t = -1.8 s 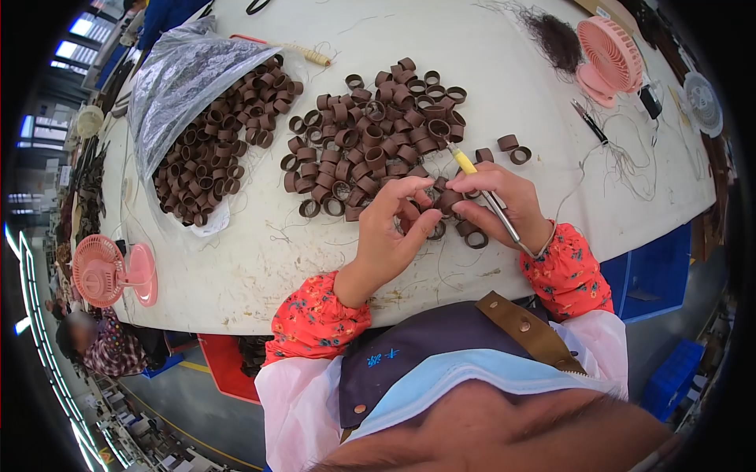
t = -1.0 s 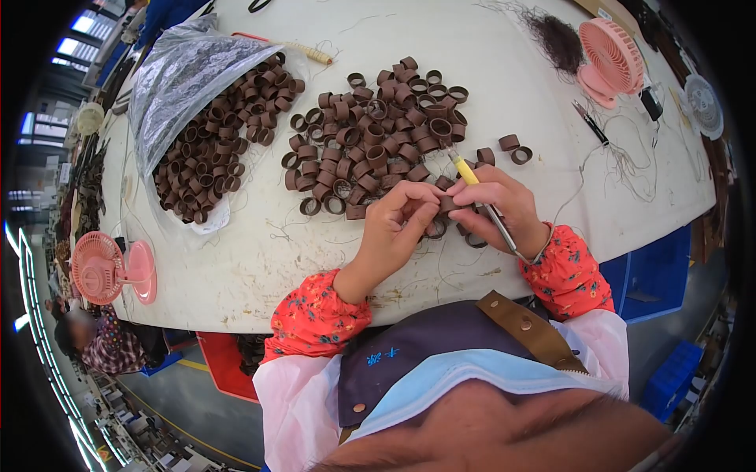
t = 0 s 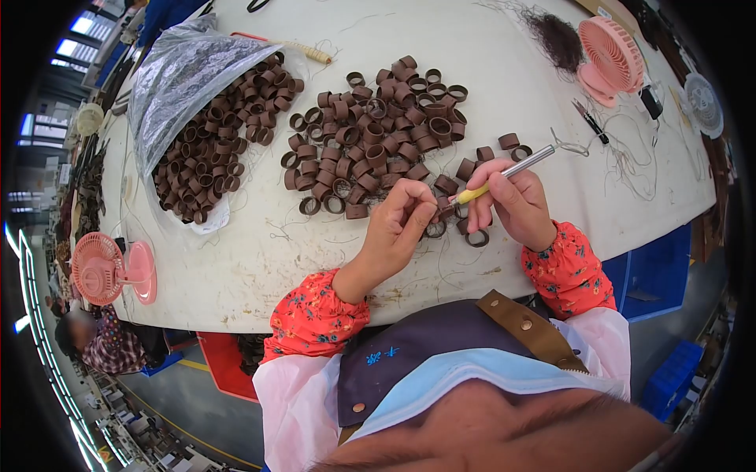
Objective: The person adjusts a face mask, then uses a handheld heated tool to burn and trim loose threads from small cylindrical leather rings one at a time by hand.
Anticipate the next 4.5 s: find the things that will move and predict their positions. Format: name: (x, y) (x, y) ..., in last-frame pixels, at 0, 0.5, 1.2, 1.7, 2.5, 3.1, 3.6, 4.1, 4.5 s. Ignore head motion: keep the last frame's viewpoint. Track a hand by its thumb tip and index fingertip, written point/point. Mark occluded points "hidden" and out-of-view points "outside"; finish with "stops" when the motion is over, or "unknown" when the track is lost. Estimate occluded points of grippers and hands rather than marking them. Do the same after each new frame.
heated thread-burning pen with yellow tip: (506, 173) (505, 173) (486, 200) (479, 200) (499, 184) (500, 182) (481, 192) (480, 200) (482, 192)
left hand: (432, 207)/(431, 200) (432, 208)/(430, 201) (432, 204)/(434, 189) (423, 201)/(425, 198) (421, 198)/(422, 195) (421, 198)/(420, 194) (421, 194)/(412, 182) (439, 215)/(435, 212) (437, 209)/(435, 212)
right hand: (496, 176)/(471, 187) (495, 175)/(470, 187) (462, 209)/(462, 187) (459, 211)/(457, 187) (490, 186)/(466, 190) (491, 186)/(468, 188) (459, 206)/(456, 183) (458, 209)/(460, 193) (464, 205)/(464, 186)

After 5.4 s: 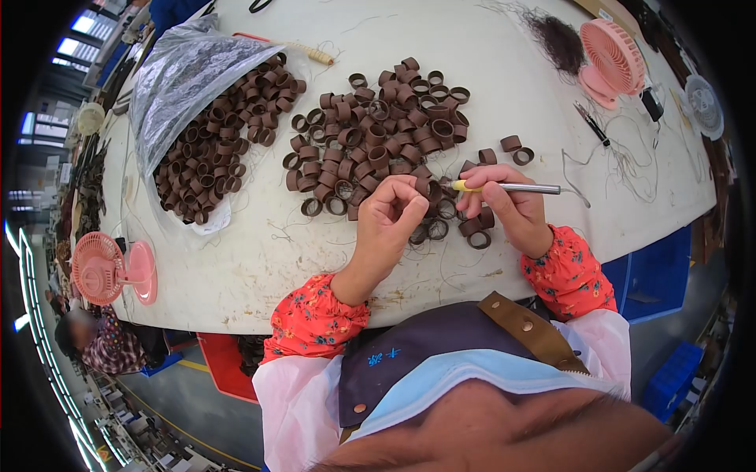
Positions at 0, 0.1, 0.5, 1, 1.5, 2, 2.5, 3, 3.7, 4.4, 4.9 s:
heated thread-burning pen with yellow tip: (506, 188) (505, 188) (493, 185) (494, 194) (492, 194) (516, 185) (510, 186) (517, 180) (486, 202) (489, 198) (487, 204)
brown leather ring: (426, 189) (426, 189) (437, 197) (452, 187) (452, 202) (430, 190) (431, 189) hidden hidden hidden hidden
brown leather ring: (437, 229) (437, 229) (437, 229) (437, 229) (437, 229) (437, 229) (437, 229) (437, 227) (435, 212) (452, 199) (449, 204)
left hand: (422, 200)/(419, 204) (422, 200)/(419, 204) (439, 217)/(430, 214) (430, 209)/(425, 188) (446, 221)/(438, 219) (431, 209)/(425, 208) (431, 208)/(424, 207) (439, 227)/(445, 213) (422, 213)/(435, 198) (441, 216)/(435, 184) (440, 213)/(440, 198)
right hand: (490, 189)/(470, 187) (489, 190)/(470, 187) (473, 190)/(463, 181) (467, 199)/(472, 185) (472, 202)/(468, 183) (503, 185)/(480, 178) (495, 187)/(474, 185) (502, 179)/(481, 175) (462, 211)/(460, 196) (463, 206)/(467, 191) (459, 210)/(464, 200)

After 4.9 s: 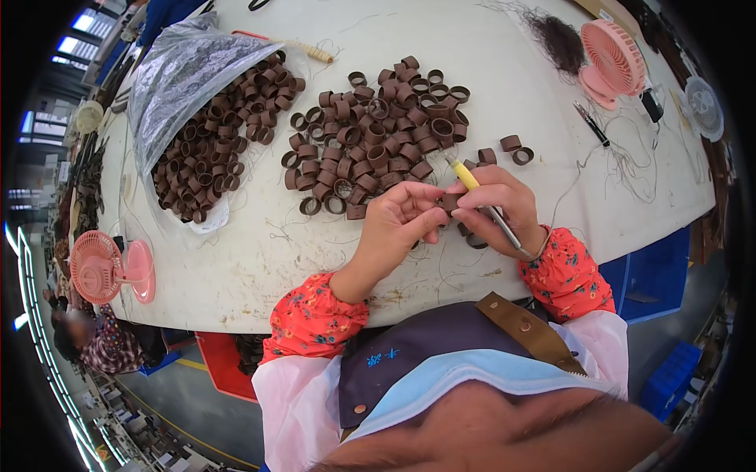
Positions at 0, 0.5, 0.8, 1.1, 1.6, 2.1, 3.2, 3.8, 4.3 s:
heated thread-burning pen with yellow tip: (487, 204) (485, 207) (492, 192) (511, 181) (509, 182) (513, 184) (507, 190) (502, 186) (497, 189)
brown leather ring: (449, 204) (446, 207) (441, 208) (442, 210) (443, 210) (442, 209) (435, 213) stops
left hand: (439, 213)/(439, 198) (431, 207)/(432, 201) (425, 200)/(425, 198) (428, 206)/(429, 200) (429, 205)/(430, 202) (427, 204)/(428, 199) (422, 197)/(423, 194) stops
right hand: (458, 210)/(464, 200) (459, 211)/(464, 199) (476, 200)/(468, 181) (501, 185)/(477, 196) (497, 184)/(473, 195) (493, 192)/(477, 184) (492, 193)/(473, 183) (490, 187)/(469, 194) (476, 191)/(465, 182)

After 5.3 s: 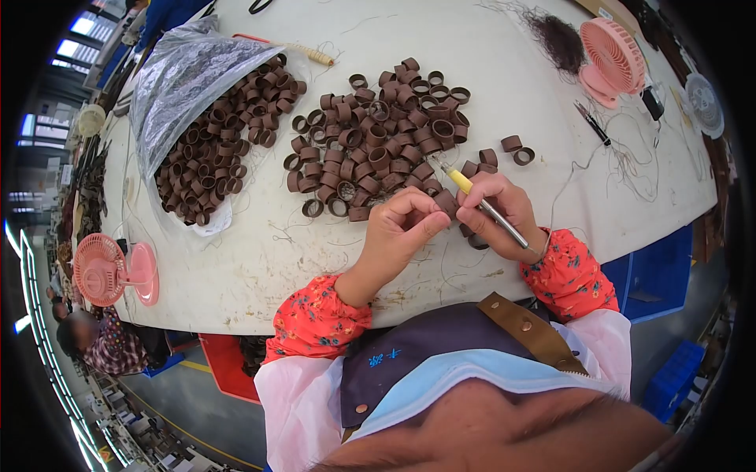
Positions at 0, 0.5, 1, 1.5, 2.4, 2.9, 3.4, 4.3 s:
heated thread-burning pen with yellow tip: (486, 206) (492, 197) (517, 184) (508, 190) (496, 197) (489, 204) (495, 193) (508, 192)
brown leather ring: (445, 203) (452, 204) (429, 189) (430, 191) (456, 192) (449, 206) (457, 206) (429, 190)
left hand: (444, 219)/(438, 218) (442, 218)/(439, 216) (425, 204)/(421, 203) (426, 205)/(423, 207) (440, 215)/(434, 198) (449, 225)/(441, 224) (451, 225)/(441, 221) (430, 209)/(423, 206)
right hand: (461, 215)/(469, 202) (471, 206)/(474, 190) (503, 185)/(484, 174) (490, 191)/(474, 186) (468, 204)/(472, 186) (465, 212)/(467, 194) (475, 200)/(474, 185) (493, 194)/(475, 191)

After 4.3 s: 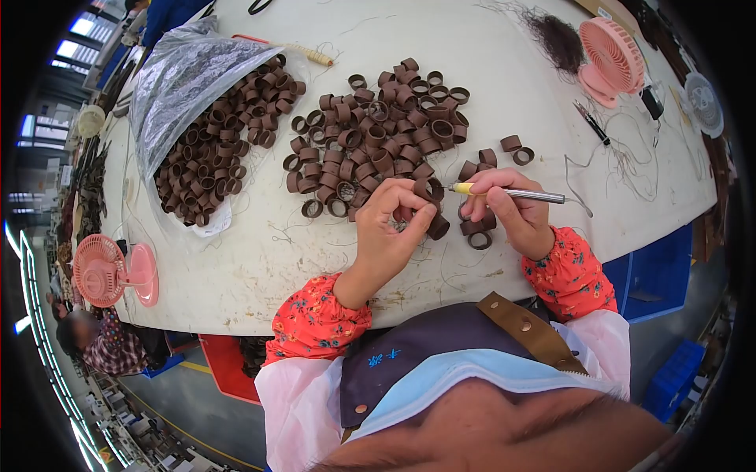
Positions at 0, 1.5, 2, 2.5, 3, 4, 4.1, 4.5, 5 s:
heated thread-burning pen with yellow tip: (508, 192) (488, 211) (488, 210) (498, 192) (511, 185) (510, 189) (483, 201) (491, 208) (511, 189)
brown leather ring: (429, 190) (404, 165) hidden hidden hidden hidden hidden hidden hidden
brown leather ring: hidden (449, 199) (449, 204) (443, 211) (445, 216) (443, 215) (445, 213) (454, 215) (438, 216)
left hand: (430, 209)/(422, 206) (444, 215)/(438, 188) (438, 214)/(438, 210) (429, 207)/(427, 204) (433, 211)/(430, 207) (432, 210)/(427, 204) (433, 209)/(431, 199) (432, 211)/(434, 200) (427, 204)/(425, 200)
right hand: (493, 194)/(475, 191) (470, 215)/(467, 204) (464, 213)/(468, 203) (489, 197)/(468, 182) (494, 189)/(473, 201) (478, 201)/(469, 187) (460, 211)/(456, 188) (463, 216)/(464, 196) (498, 191)/(474, 197)

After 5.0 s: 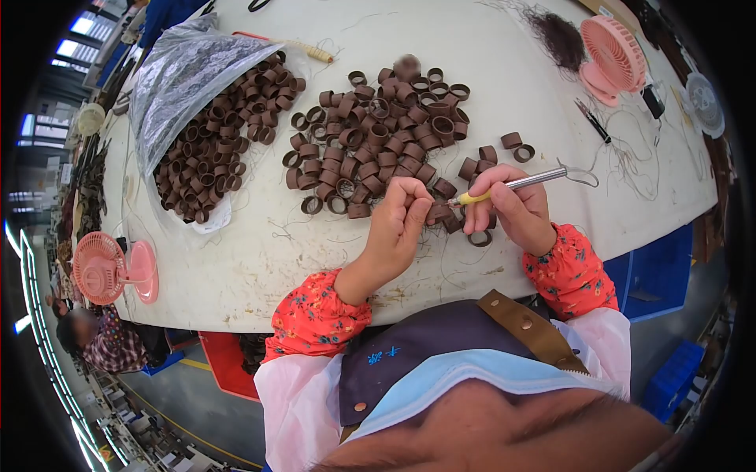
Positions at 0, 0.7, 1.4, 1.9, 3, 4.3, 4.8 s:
heated thread-burning pen with yellow tip: (512, 185) (503, 189) (483, 198) (485, 205) (518, 189) (511, 182) (493, 197)
brown leather ring: (438, 212) (437, 214) (442, 208) (446, 200) (432, 188) (436, 189) (451, 190)
left hand: (427, 201)/(425, 196) (428, 201)/(426, 197) (425, 194)/(418, 181) (443, 219)/(436, 215) (428, 204)/(424, 201) (431, 208)/(425, 205) (439, 208)/(433, 194)
right hand: (498, 188)/(474, 194) (486, 192)/(467, 197) (460, 209)/(457, 191) (460, 210)/(465, 198) (500, 191)/(478, 184) (490, 181)/(477, 169) (466, 203)/(468, 187)

